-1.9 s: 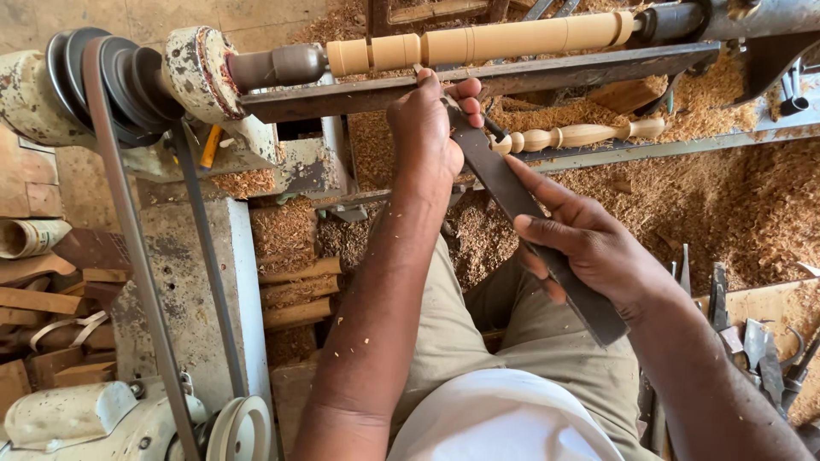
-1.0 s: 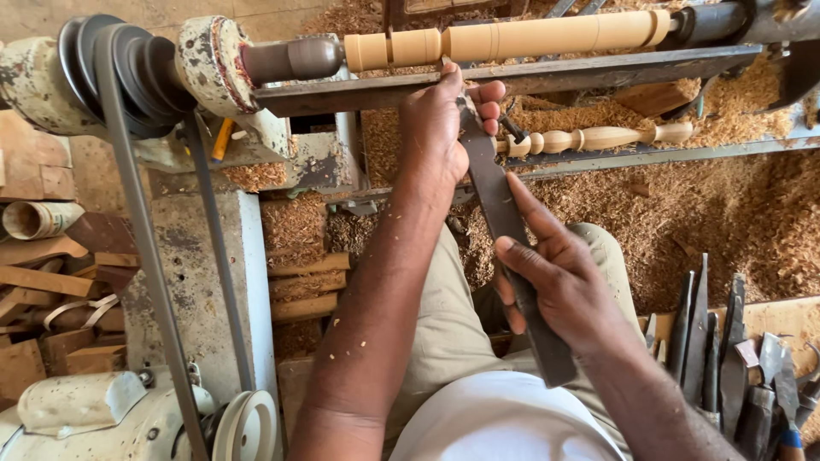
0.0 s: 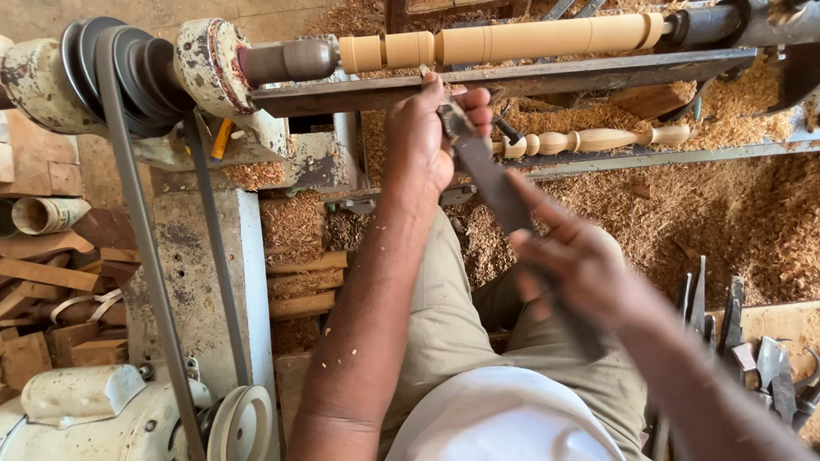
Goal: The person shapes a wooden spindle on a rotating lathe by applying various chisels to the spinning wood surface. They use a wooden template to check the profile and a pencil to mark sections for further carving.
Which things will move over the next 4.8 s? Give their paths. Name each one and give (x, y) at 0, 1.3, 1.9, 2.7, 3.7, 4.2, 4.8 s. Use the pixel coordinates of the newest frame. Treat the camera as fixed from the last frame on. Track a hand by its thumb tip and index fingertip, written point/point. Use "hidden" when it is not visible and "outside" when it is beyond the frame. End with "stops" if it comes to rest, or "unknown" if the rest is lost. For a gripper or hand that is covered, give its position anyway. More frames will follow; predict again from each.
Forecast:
long flat steel chisel: (515, 224) (484, 251) (521, 249) (447, 247) (501, 245) (495, 245) (482, 251)
left hand: (433, 75)/(456, 82) (451, 70)/(464, 80) (451, 77)/(462, 78) (443, 70)/(452, 71) (446, 68)/(467, 80) (438, 73)/(454, 75) (435, 72)/(454, 82)
right hand: (519, 238)/(517, 177) (473, 261)/(492, 193) (514, 253)/(519, 186) (435, 261)/(467, 188) (495, 253)/(505, 185) (488, 255)/(500, 189) (469, 259)/(484, 193)

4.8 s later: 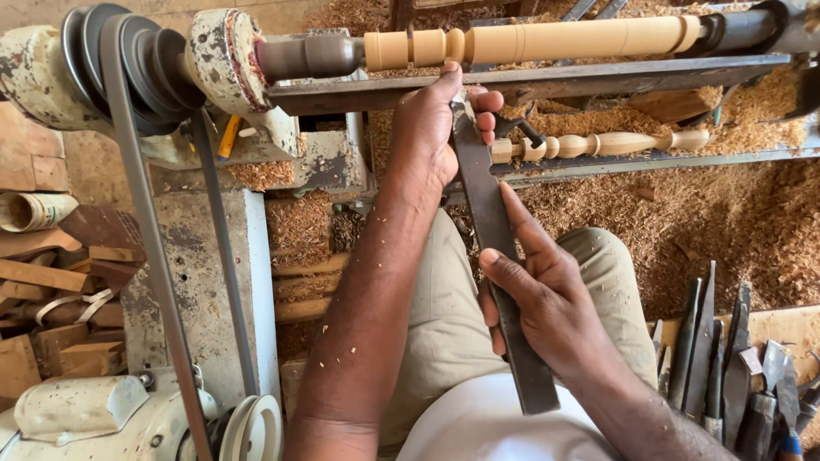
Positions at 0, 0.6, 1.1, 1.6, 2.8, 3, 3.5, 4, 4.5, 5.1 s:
long flat steel chisel: (497, 250) (473, 254) (523, 235) (584, 207) (546, 227) (513, 239) (541, 227) (581, 232) (587, 219) (605, 206)
left hand: (453, 64)/(471, 76) (452, 64)/(470, 77) (459, 65)/(489, 87) (469, 65)/(502, 87) (459, 72)/(485, 93) (459, 69)/(482, 93) (454, 77)/(480, 96) (481, 78)/(506, 96) (475, 72)/(501, 92) (483, 77)/(503, 95)
right hand: (487, 258)/(502, 190) (461, 265)/(485, 195) (517, 243)/(524, 178) (592, 217)/(569, 156) (548, 242)/(540, 176) (514, 258)/(519, 188) (543, 246)/(534, 180) (584, 245)/(565, 182) (593, 232)/(570, 172) (611, 216)/(581, 161)

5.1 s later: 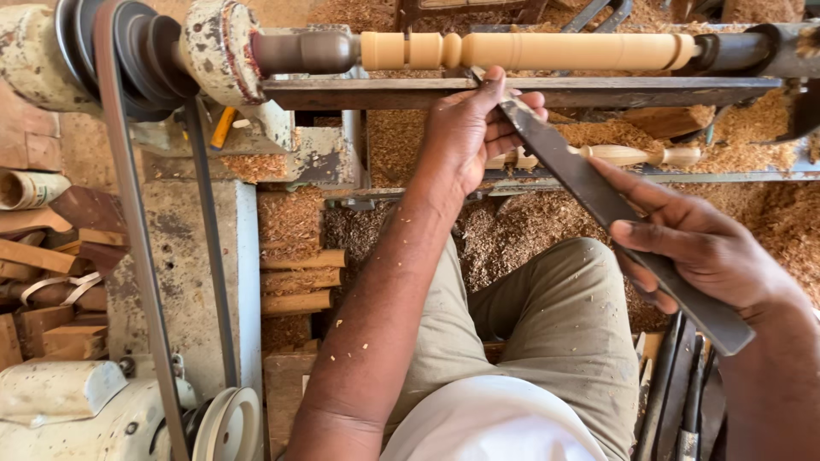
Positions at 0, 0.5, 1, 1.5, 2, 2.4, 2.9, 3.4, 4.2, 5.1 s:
long flat steel chisel: (612, 215) (598, 222) (551, 240) (506, 259) (525, 252) (579, 234) (542, 240) (500, 251) (570, 220) (511, 243)
left hand: (499, 72)/(518, 93) (490, 67)/(516, 91) (488, 69)/(514, 95) (488, 69)/(508, 99) (489, 72)/(511, 100) (486, 74)/(511, 98) (483, 83)/(504, 101) (461, 65)/(481, 90) (454, 72)/(477, 87) (508, 68)/(533, 79)
right hand: (618, 226)/(592, 167) (603, 236)/(588, 172) (557, 258)/(557, 193) (501, 269)/(519, 203) (519, 267)/(532, 203) (592, 249)/(571, 187) (543, 266)/(551, 200) (496, 261)/(509, 195) (580, 231)/(554, 171) (508, 266)/(536, 200)

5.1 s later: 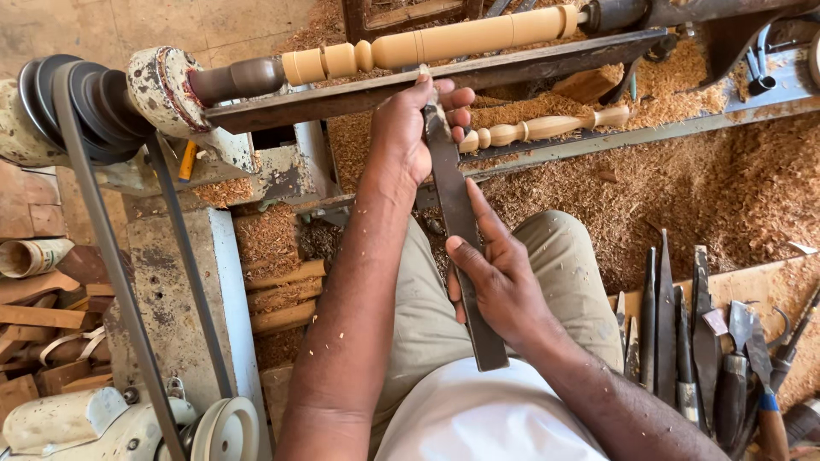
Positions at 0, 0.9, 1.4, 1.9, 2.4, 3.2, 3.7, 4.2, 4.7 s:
long flat steel chisel: (461, 228) (488, 216) (467, 227) (497, 212) (475, 223) (509, 207) (514, 210) (439, 230) (547, 191)
right hand: (453, 245)/(471, 183) (482, 228)/(490, 168) (455, 239)/(475, 180) (491, 221)/(490, 163) (470, 236)/(481, 172) (508, 218)/(501, 163) (510, 218)/(503, 164) (431, 256)/(452, 182) (550, 201)/(527, 152)

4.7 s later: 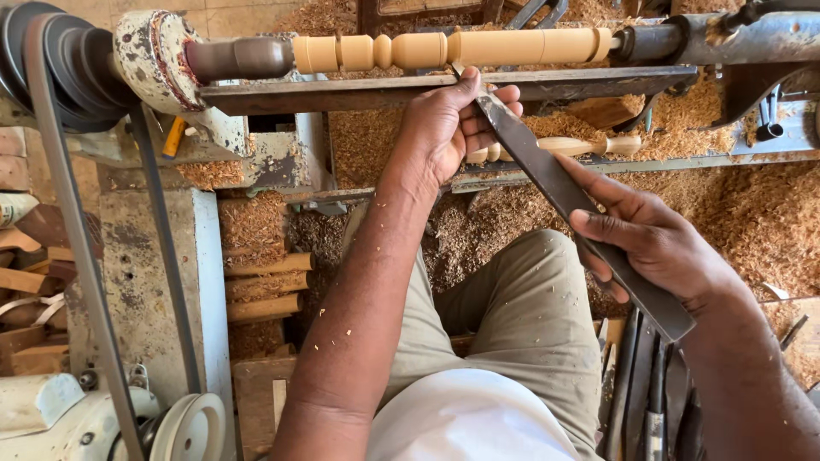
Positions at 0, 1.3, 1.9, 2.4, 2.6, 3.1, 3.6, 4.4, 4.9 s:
long flat steel chisel: (573, 207) (574, 189) (532, 224) (574, 205) (585, 196) (543, 210) (530, 216) (529, 217) (554, 207)
left hand: (468, 72)/(489, 84) (457, 69)/(482, 84) (460, 75)/(481, 95) (467, 73)/(487, 92) (468, 76)/(488, 93) (448, 79)/(472, 98) (437, 75)/(465, 96) stops
right hand: (578, 220)/(558, 165) (584, 202)/(559, 150) (532, 238)/(530, 177) (579, 217)/(557, 161) (595, 208)/(570, 156) (553, 230)/(538, 174) (534, 228)/(521, 170) (534, 234)/(523, 175) (568, 224)/(542, 167)

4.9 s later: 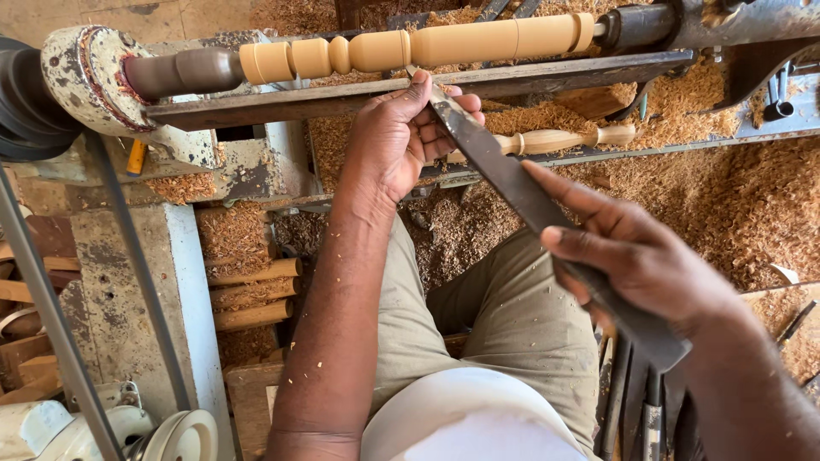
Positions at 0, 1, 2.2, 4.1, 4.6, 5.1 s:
long flat steel chisel: (545, 220) (507, 235) (472, 256) (654, 377) stops
right hand: (557, 243)/(533, 175) (515, 265)/(510, 190) (460, 284)/(480, 213) (631, 364)/(640, 359) (688, 422)/(684, 419) (687, 373)/(672, 369)

